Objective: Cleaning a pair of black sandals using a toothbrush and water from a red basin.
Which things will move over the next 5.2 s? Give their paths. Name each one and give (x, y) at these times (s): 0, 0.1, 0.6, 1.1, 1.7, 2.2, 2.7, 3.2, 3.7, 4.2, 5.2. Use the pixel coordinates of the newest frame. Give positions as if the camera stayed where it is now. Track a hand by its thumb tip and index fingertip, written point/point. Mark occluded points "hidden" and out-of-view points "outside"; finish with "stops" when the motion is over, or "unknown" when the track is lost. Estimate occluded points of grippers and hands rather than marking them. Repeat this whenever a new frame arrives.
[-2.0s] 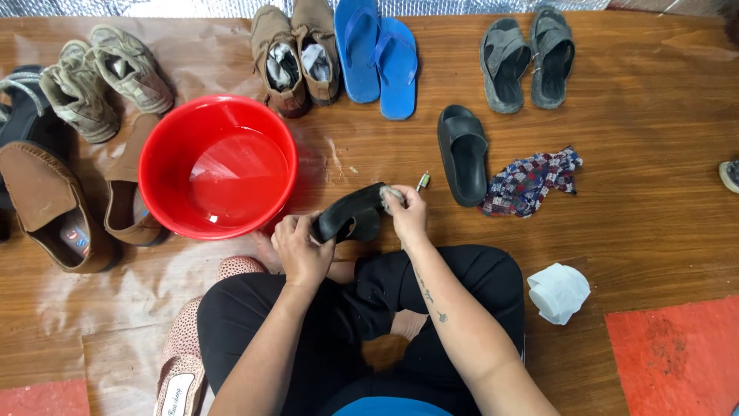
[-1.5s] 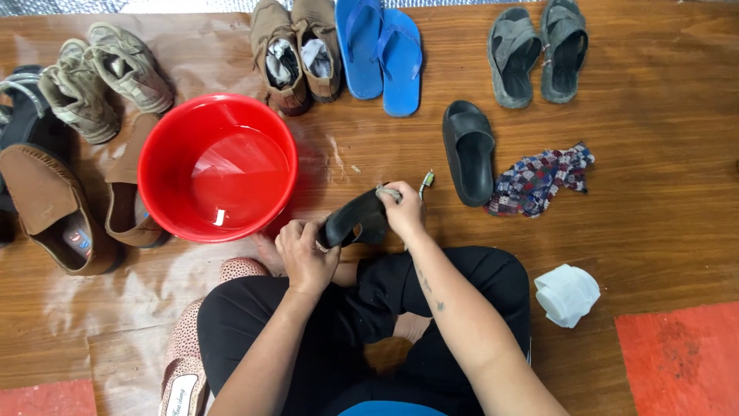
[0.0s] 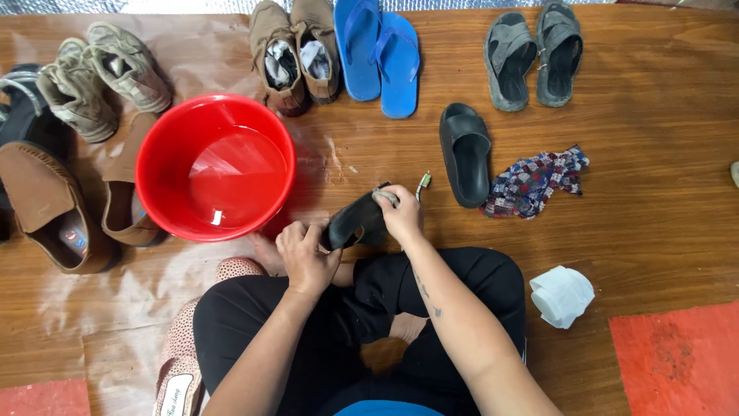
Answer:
black slide sandal: (358, 220) (359, 219) (358, 222) (358, 223) (354, 221) (357, 220) (357, 217) (357, 219) (355, 220) (355, 217) (354, 199)
small grey scrubbing pad: (385, 196) (385, 194) (378, 197) (380, 196) (381, 197) (385, 196) (398, 188) (392, 189) (386, 185) (351, 208) (444, 190)
left hand: (337, 245)/(326, 235) (337, 244)/(326, 233) (335, 244)/(326, 230) (336, 243)/(326, 229) (334, 245)/(322, 238) (334, 242)/(325, 227) (333, 245)/(322, 234) (335, 246)/(324, 232) (333, 243)/(322, 230) (335, 247)/(322, 234) (333, 232)/(298, 214)
right hand: (376, 199)/(380, 192) (380, 197)/(383, 191) (369, 202)/(373, 192) (367, 197)/(371, 189) (373, 199)/(378, 193) (377, 198)/(382, 193) (392, 189)/(396, 185) (384, 190)/(390, 186) (380, 187)/(383, 183) (346, 212)/(352, 203) (442, 181)/(448, 179)

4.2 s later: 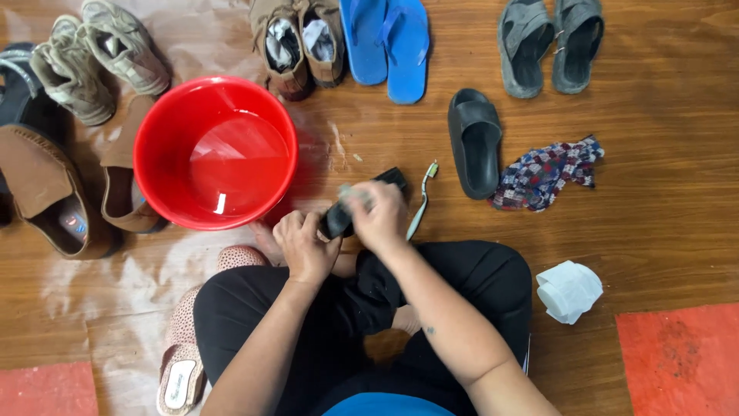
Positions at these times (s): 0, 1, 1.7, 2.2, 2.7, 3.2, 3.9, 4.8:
black slide sandal: (358, 206) (357, 187) (364, 189) (371, 187) (381, 161) (369, 203) (356, 216) (349, 213)
small grey scrubbing pad: (354, 196) (451, 179) (444, 177) (453, 170) (456, 172) (416, 190) (389, 197) (371, 193)
left hand: (337, 236)/(324, 223) (336, 220)/(299, 201) (343, 225)/(347, 209) (357, 177)/(357, 167) (344, 170)/(351, 146) (336, 222)/(337, 196) (355, 229)/(332, 207) (352, 230)/(332, 208)
right hand: (349, 201)/(355, 192) (449, 170)/(454, 168) (443, 168)/(449, 166) (452, 161)/(457, 158) (467, 162)/(464, 161) (428, 173)/(426, 172) (393, 186)/(402, 172) (356, 191)/(360, 190)

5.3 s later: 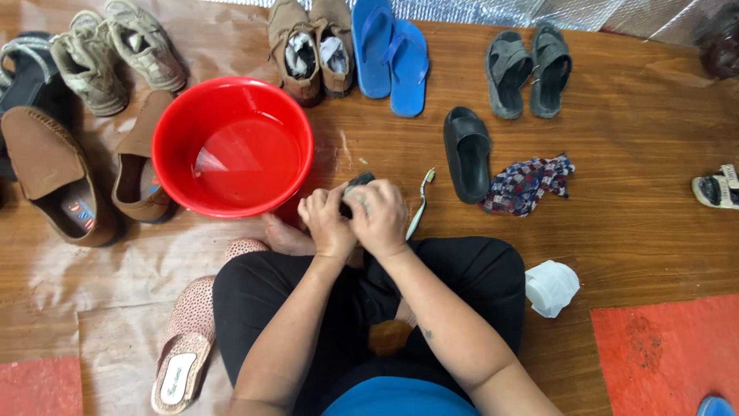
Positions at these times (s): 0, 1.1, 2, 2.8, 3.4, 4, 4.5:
black slide sandal: (356, 191) (353, 195) (360, 200) (343, 200) (353, 198) (358, 200) (352, 205)
small grey scrubbing pad: (357, 201) (377, 188) (384, 208) (412, 202) (338, 204) (338, 201) (375, 193)
left hand: (359, 206)/(348, 186) (361, 207)/(340, 181) (364, 209)/(346, 182) (316, 219)/(299, 187) (326, 230)/(317, 198) (335, 236)/(322, 204) (332, 226)/(320, 196)
right hand: (346, 197)/(353, 194) (366, 184)/(371, 182) (381, 196)/(383, 199) (412, 192)/(417, 195) (330, 205)/(339, 193) (333, 201)/(333, 187) (374, 195)/(375, 187)

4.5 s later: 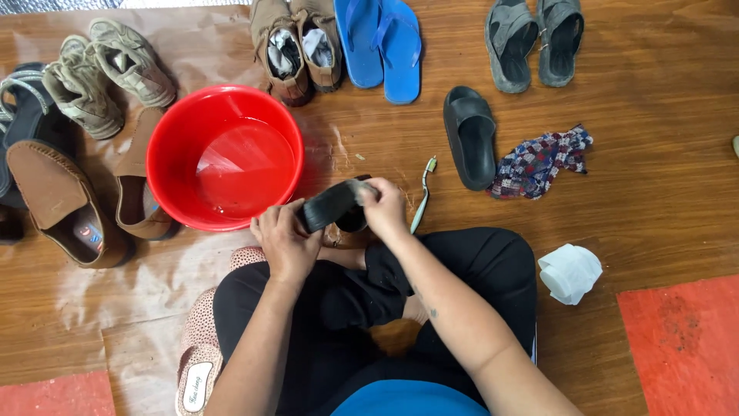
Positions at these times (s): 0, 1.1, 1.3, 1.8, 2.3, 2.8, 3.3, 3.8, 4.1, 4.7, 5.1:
black slide sandal: (337, 207) (339, 207) (334, 205) (326, 197) (368, 170) (390, 183) (390, 183) (382, 161) (384, 162) (385, 184) (378, 181)
small grey scrubbing pad: (363, 191) (367, 189) (359, 190) (401, 182) (432, 183) (432, 185) (382, 177) (380, 167) (381, 187) (385, 229) (390, 177)
left hand: (320, 230)/(303, 201) (325, 234)/(304, 203) (324, 231)/(301, 203) (318, 213)/(284, 202) (318, 204)/(321, 221) (368, 228)/(367, 226) (370, 225)/(356, 208) (390, 222)/(374, 194) (395, 225)/(360, 181) (390, 246)/(373, 199) (394, 241)/(371, 199)
right hand: (362, 193)/(362, 184) (364, 192)/(365, 186) (355, 190)/(356, 184) (403, 182)/(408, 175) (440, 179)/(441, 181) (434, 179)/(438, 180) (388, 184)/(383, 176) (373, 170)/(374, 171) (377, 178)/(369, 174) (387, 232)/(383, 228) (395, 184)/(392, 177)

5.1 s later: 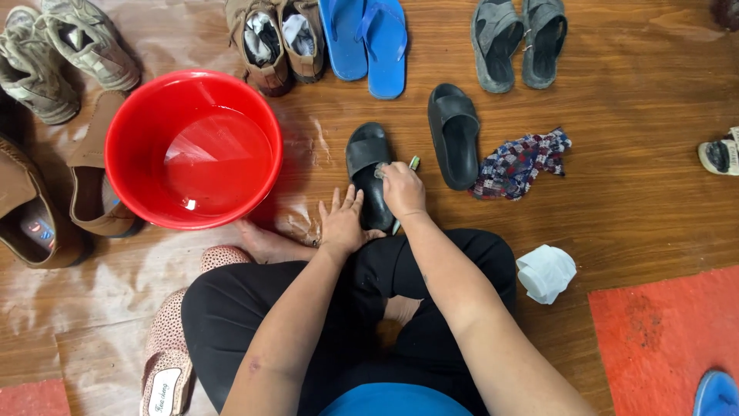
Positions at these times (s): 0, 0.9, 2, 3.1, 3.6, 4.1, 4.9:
black slide sandal: (369, 174) (370, 166) (376, 171) (385, 172) (384, 171) (388, 169) (392, 171)
small grey scrubbing pad: (381, 171) (372, 175) (375, 180) (384, 188) (378, 207) (395, 179) (380, 223)
right hand: (385, 179)/(383, 171) (374, 186)/(375, 184) (367, 191)/(378, 179) (387, 196)/(385, 187) (382, 214)/(381, 208) (397, 182)/(398, 178) (385, 223)/(380, 222)

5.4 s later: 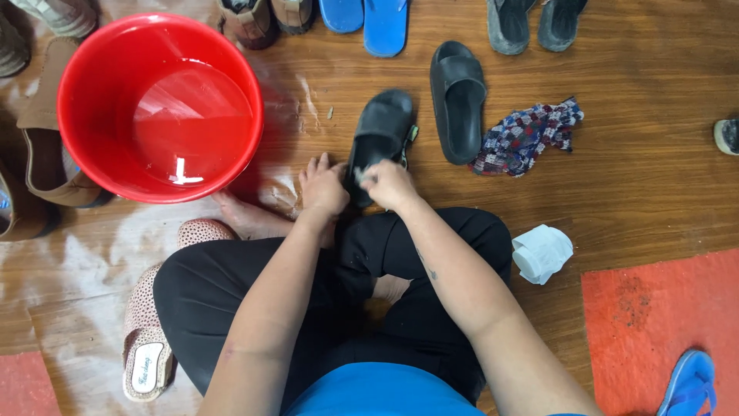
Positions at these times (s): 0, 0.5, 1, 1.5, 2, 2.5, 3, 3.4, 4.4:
black slide sandal: (380, 143) (367, 167) (367, 167) (371, 150) (355, 130) (330, 143) stops
small grey scrubbing pad: (363, 177) (408, 151) (416, 155) (430, 141) (432, 140) (401, 142) (372, 151) (369, 163) (377, 165)
left hand: (339, 193)/(345, 166) (286, 189)/(291, 171) (284, 293)/(270, 269) (390, 135)/(375, 146) (359, 132)/(355, 136) (349, 186)/(352, 148) (349, 181)/(342, 146) stops
right hand: (363, 184)/(363, 180) (411, 147)/(412, 145) (423, 144)/(425, 143) (439, 132)/(440, 134) (439, 134)/(438, 134) (404, 138)/(409, 134) (373, 158)/(372, 152) (374, 171)/(370, 165) (373, 178)/(372, 175)

